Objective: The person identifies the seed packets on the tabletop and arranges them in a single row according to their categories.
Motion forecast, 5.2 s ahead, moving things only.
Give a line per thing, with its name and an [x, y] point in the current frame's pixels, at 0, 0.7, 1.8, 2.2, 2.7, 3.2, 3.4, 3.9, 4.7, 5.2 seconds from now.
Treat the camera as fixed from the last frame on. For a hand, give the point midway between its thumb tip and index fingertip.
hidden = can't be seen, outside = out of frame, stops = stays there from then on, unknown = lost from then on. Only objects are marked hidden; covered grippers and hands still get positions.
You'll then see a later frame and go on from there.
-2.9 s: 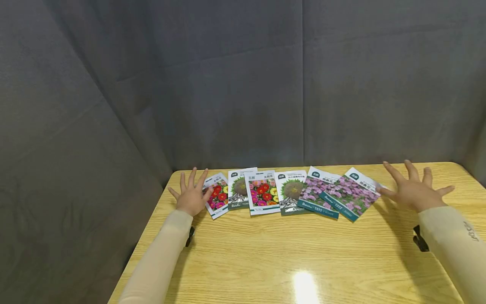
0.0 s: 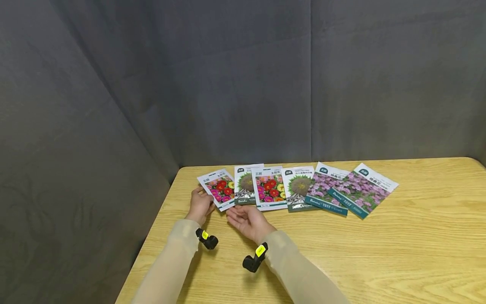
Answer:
red and yellow flower seed packet: [219, 189] [204, 198] [213, 206] [216, 210] [213, 220] [206, 224] [204, 224] [200, 228] stops
left hand: [211, 190] [198, 196] [201, 204] [201, 206] [200, 214] [195, 217] [194, 218] [191, 226] stops
right hand: [237, 206] [231, 208] [246, 209] [242, 218] [231, 229] [224, 231] [221, 231] [217, 236] [215, 241] [216, 235]

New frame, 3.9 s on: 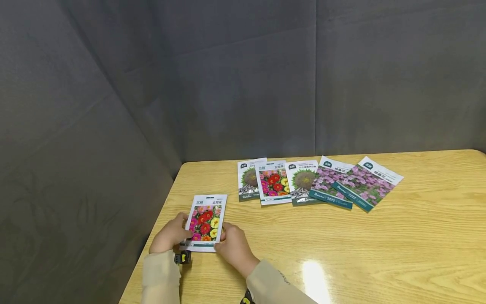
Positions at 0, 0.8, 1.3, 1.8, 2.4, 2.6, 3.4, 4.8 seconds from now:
red and yellow flower seed packet: [274, 183] [274, 183] [274, 183] [274, 183] [274, 183] [274, 183] [275, 180] [272, 195]
left hand: [195, 222] [194, 223] [193, 223] [194, 213] [215, 197] [224, 189] [262, 189] [252, 206]
right hand: [221, 231] [219, 236] [221, 230] [231, 221] [274, 203] [280, 202] [284, 199] [287, 196]

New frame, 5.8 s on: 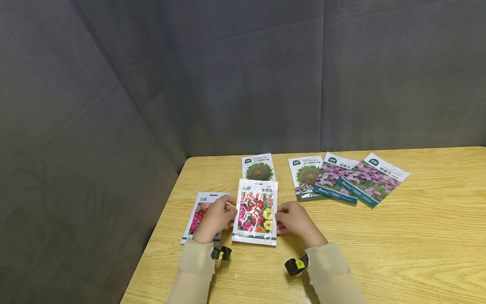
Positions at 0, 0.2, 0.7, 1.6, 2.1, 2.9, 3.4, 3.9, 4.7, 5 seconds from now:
red and yellow flower seed packet: [256, 212] [253, 215] [245, 219] stops
left hand: [239, 203] [237, 205] [231, 209] [232, 210] [233, 211] [233, 212] [234, 208] [233, 188] [243, 174] [244, 174]
right hand: [274, 212] [271, 213] [264, 212] [262, 213] [261, 212] [261, 212] [264, 208] [270, 194] [278, 182] [275, 181]

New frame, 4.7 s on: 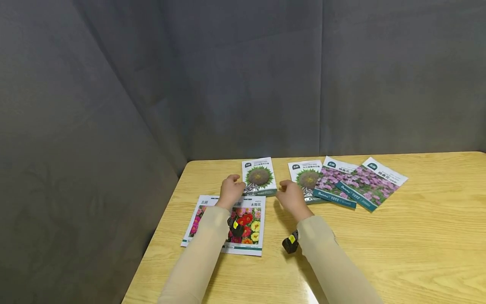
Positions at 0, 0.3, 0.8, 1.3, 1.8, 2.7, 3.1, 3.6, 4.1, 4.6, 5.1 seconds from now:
sunflower seed packet: [259, 177] [259, 178] [260, 177] [260, 172] [261, 167] [273, 189] [281, 205] [282, 217] [281, 227] stops
left hand: [243, 177] [244, 178] [245, 180] [246, 177] [246, 174] [254, 190] [260, 199] [263, 209] [263, 218] [263, 220] [263, 222]
right hand: [278, 185] [275, 185] [274, 184] [275, 183] [276, 183] [291, 196] [298, 204] [299, 210] [298, 218] stops

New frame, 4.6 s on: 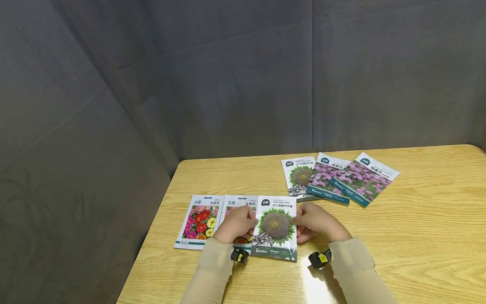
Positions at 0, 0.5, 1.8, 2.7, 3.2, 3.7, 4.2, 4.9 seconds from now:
sunflower seed packet: [302, 178] [302, 178] [302, 178] [302, 178] [304, 178] [305, 176] [306, 175] [303, 168]
left hand: [257, 219] [257, 221] [257, 217] [279, 178] [288, 176] [287, 174] [290, 173] [282, 172]
right hand: [292, 218] [291, 217] [293, 214] [315, 197] [322, 192] [327, 188] [327, 187] [322, 186]

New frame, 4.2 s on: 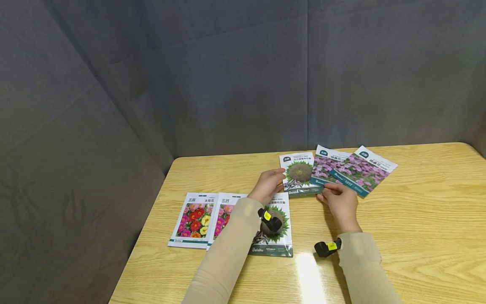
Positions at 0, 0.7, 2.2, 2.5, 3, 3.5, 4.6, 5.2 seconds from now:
sunflower seed packet: [300, 174] [296, 167] [289, 174] [288, 184] [288, 199] [296, 209] [303, 217] [302, 220]
left hand: [284, 171] [277, 170] [268, 174] [265, 182] [266, 192] [274, 200] [282, 203] [278, 206]
right hand: [320, 185] [316, 184] [304, 181] [304, 186] [305, 200] [312, 208] [321, 218] [318, 218]

